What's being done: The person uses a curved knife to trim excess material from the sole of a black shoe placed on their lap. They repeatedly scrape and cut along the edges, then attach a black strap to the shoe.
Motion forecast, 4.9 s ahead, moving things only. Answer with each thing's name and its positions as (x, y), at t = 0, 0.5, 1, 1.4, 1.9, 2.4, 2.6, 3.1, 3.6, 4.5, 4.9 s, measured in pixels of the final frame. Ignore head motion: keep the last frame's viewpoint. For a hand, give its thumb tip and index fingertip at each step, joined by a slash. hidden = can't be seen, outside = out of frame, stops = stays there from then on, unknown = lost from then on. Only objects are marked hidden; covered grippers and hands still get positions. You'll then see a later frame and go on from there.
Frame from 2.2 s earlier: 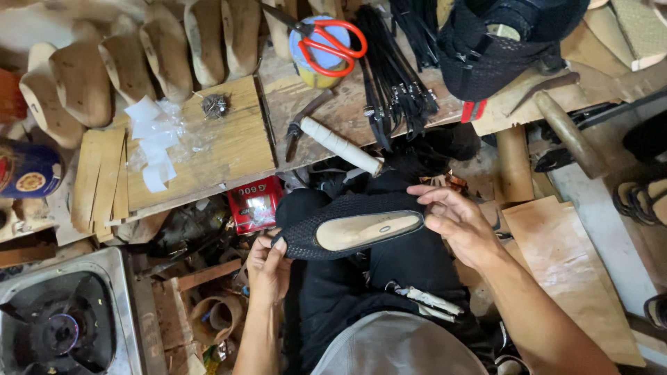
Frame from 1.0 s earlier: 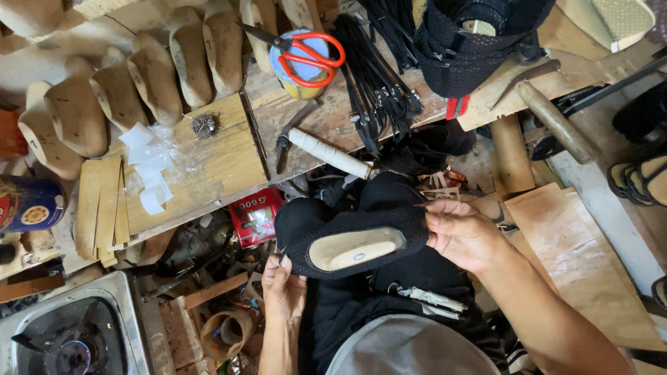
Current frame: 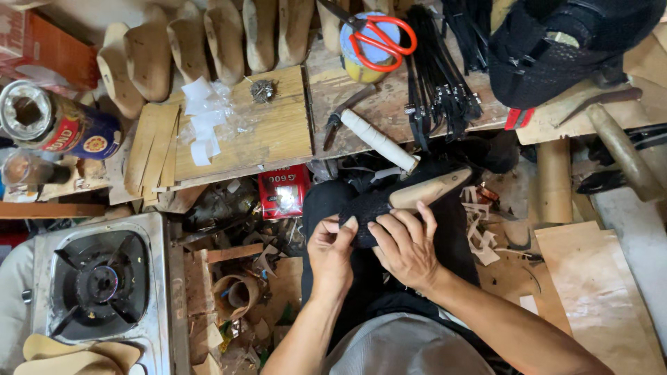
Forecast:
black mesh shoe on wooden last: (401, 201) (406, 235) (350, 274) (337, 270) (353, 327) (358, 341) (363, 349) (374, 346) (365, 337) (383, 340) (386, 330)
pliers with white-wrapped handles: (450, 316) (450, 316) (450, 316) (450, 316) outside outside outside outside outside outside outside
left hand: (352, 221)/(347, 224) (373, 272)/(347, 243) (316, 224)/(324, 208) (287, 234)/(294, 224) (336, 284)/(340, 277) (349, 307)/(352, 287) (357, 315)/(358, 291) (373, 317)/(371, 289) (366, 309)/(366, 274) (370, 316)/(376, 285) (371, 311)/(372, 276)
right hand: (372, 237)/(368, 218) (403, 258)/(408, 239) (371, 241)/(372, 199) (382, 315)/(382, 278) outside/(418, 345) (422, 353)/(430, 352) (404, 349)/(377, 322) (397, 323)/(417, 329) (391, 321)/(393, 310) (398, 321)/(406, 318) outside

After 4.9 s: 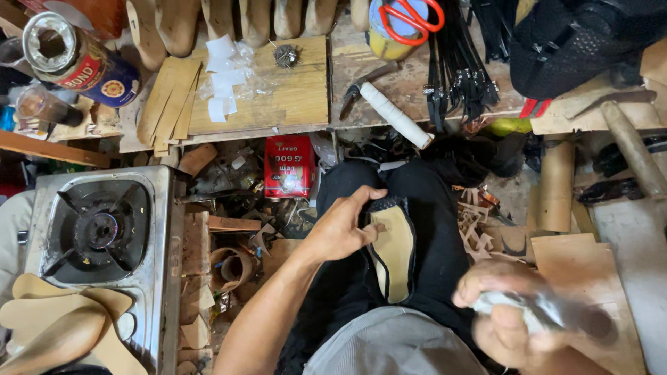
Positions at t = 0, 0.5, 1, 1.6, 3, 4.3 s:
black mesh shoe on wooden last: (392, 249) (389, 239) (384, 206) (385, 167) (424, 250) (397, 249)
pliers with white-wrapped handles: (537, 312) (415, 243) (443, 284) stops
left hand: (378, 228)/(382, 194) (377, 221)/(378, 187) (338, 169)/(330, 131) (353, 159)/(358, 151) (401, 247)/(404, 237) (369, 213)/(366, 223)
right hand: (486, 295)/(459, 267) (413, 251)/(417, 250) (450, 220)/(416, 223) (413, 211)/(428, 175) (439, 226)/(423, 215) (401, 206)/(395, 209)

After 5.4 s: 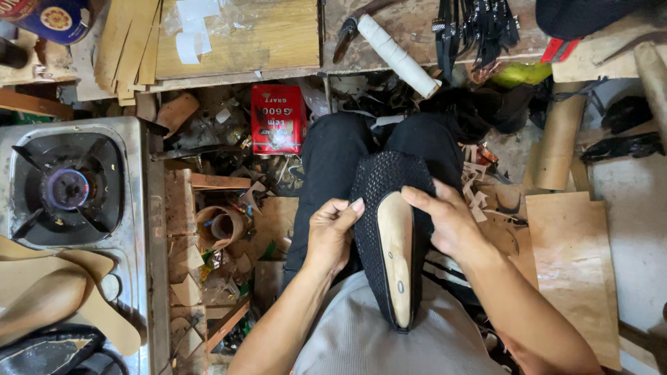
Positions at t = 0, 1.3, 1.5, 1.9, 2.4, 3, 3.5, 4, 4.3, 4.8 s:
black mesh shoe on wooden last: (394, 235) (388, 233) (390, 229) (372, 121) (391, 126) (384, 147) (379, 137) (386, 136) (388, 133) (390, 143)
pliers with white-wrapped handles: (446, 271) (446, 271) (439, 261) (426, 243) (436, 236) (448, 141) (440, 133) (472, 115) (479, 120) (448, 154)
left hand: (359, 200)/(355, 203) (346, 190)/(411, 199) (346, 181)/(427, 195) (321, 93)/(357, 90) (420, 156)/(412, 116) (422, 162)/(413, 138) (410, 154)/(402, 131) (414, 157)/(409, 135) (416, 159)/(409, 133) (423, 167)/(416, 136)
right hand: (406, 189)/(398, 177) (419, 185)/(409, 188) (422, 180)/(411, 185) (422, 232)/(433, 227) (442, 242)/(427, 219) (441, 158)/(429, 153) (429, 144)/(434, 156) (466, 124)/(458, 125) (467, 117)/(457, 138) (437, 157)/(434, 171)

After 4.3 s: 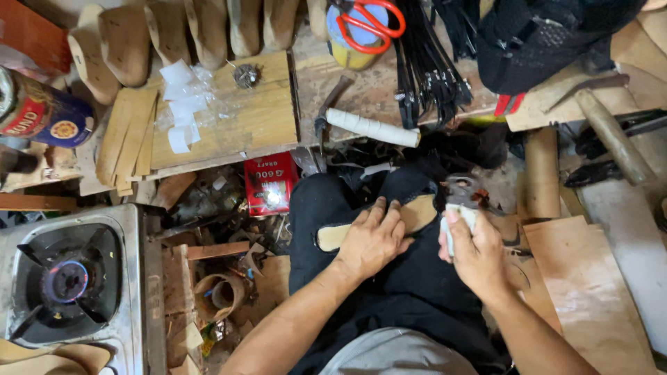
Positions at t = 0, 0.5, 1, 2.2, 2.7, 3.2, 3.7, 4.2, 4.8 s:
black mesh shoe on wooden last: (377, 221) (381, 232) (392, 239) (362, 269) (358, 245) (362, 240) (364, 236) (363, 253) (355, 248)
pliers with white-wrapped handles: (460, 210) (437, 238) (469, 267) (368, 336) (358, 292) (357, 288) (384, 307) (446, 250) (417, 323)
left hand: (408, 243)/(397, 219) (416, 252)/(404, 224) (443, 236)/(417, 223) (330, 316)/(326, 301) (324, 280)/(318, 264) (328, 267)/(326, 243) (324, 264)/(324, 237) (317, 281)/(319, 251) (321, 244)/(331, 237)
right hand: (448, 207)/(443, 223) (427, 241)/(428, 253) (463, 267)/(450, 269) (363, 344)/(361, 314) (357, 298)/(358, 280) (363, 305)/(360, 284) (360, 297)/(358, 288) (434, 226)/(425, 226) (406, 302)/(412, 288)

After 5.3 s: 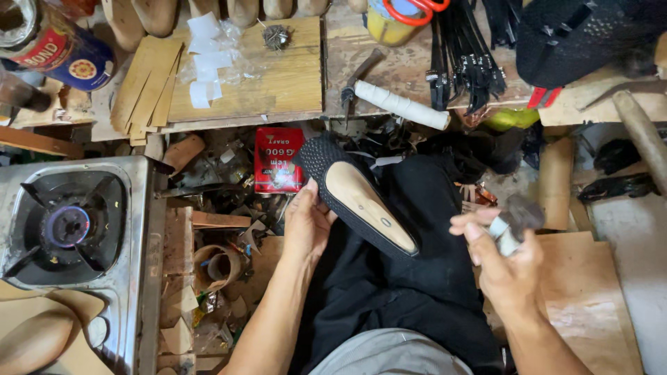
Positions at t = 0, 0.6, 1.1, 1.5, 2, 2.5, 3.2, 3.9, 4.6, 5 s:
black mesh shoe on wooden last: (356, 198) (351, 208) (386, 214) (382, 250) (412, 248) (402, 229) (383, 213) (378, 209) (381, 219) (387, 203)
pliers with white-wrapped handles: (509, 229) (421, 282) (461, 270) (457, 248) (440, 216) (426, 207) (445, 235) (370, 262) (370, 270) (375, 259)
left hand: (311, 179)/(326, 177) (309, 195)/(326, 187) (324, 215)/(315, 177) (389, 222)/(383, 203) (428, 219)/(419, 177) (411, 189)/(408, 159) (381, 183)/(376, 165) (335, 249)/(331, 230) (334, 255)/(335, 237) (348, 235)/(351, 208)
right hand: (471, 229)/(477, 216) (405, 261)/(416, 245) (461, 236)/(447, 226) (446, 259)/(441, 249) (472, 232)/(442, 197) (449, 229)/(429, 187) (442, 241)/(437, 242) (364, 274)/(361, 260) (366, 273)/(368, 256) (372, 266)/(368, 254)

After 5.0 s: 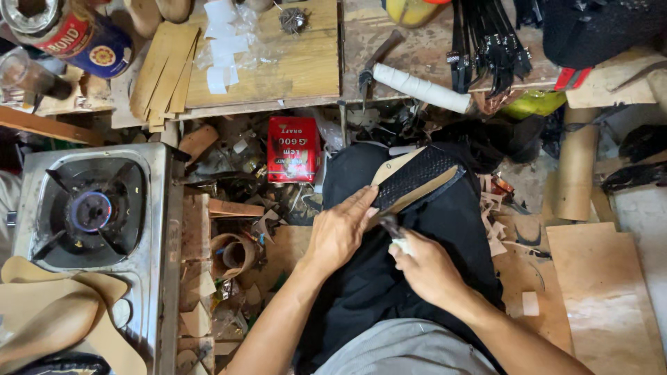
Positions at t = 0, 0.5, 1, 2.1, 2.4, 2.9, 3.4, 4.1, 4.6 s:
black mesh shoe on wooden last: (412, 181) (418, 177) (422, 172) (410, 171) (409, 175) (403, 198) (418, 199) (389, 220) (420, 220)
pliers with white-wrapped handles: (398, 239) (412, 225) (412, 220) (400, 210) (398, 215) (497, 201) (499, 255) (462, 236) (472, 225)
left hand: (372, 213)/(375, 187) (377, 210)/(380, 185) (391, 198)/(384, 186) (367, 199)/(370, 172) (364, 203)/(367, 174) (351, 216)/(358, 187) (358, 191)/(358, 166) (359, 187)/(375, 156) (438, 222)/(421, 162)
right hand: (395, 246)/(391, 234) (408, 230)/(406, 216) (417, 229)/(422, 225) (398, 218)/(402, 220) (393, 218)/(396, 220) (482, 177)/(474, 170) (460, 237)/(479, 219) (445, 234)/(434, 231) (469, 239)/(456, 235)

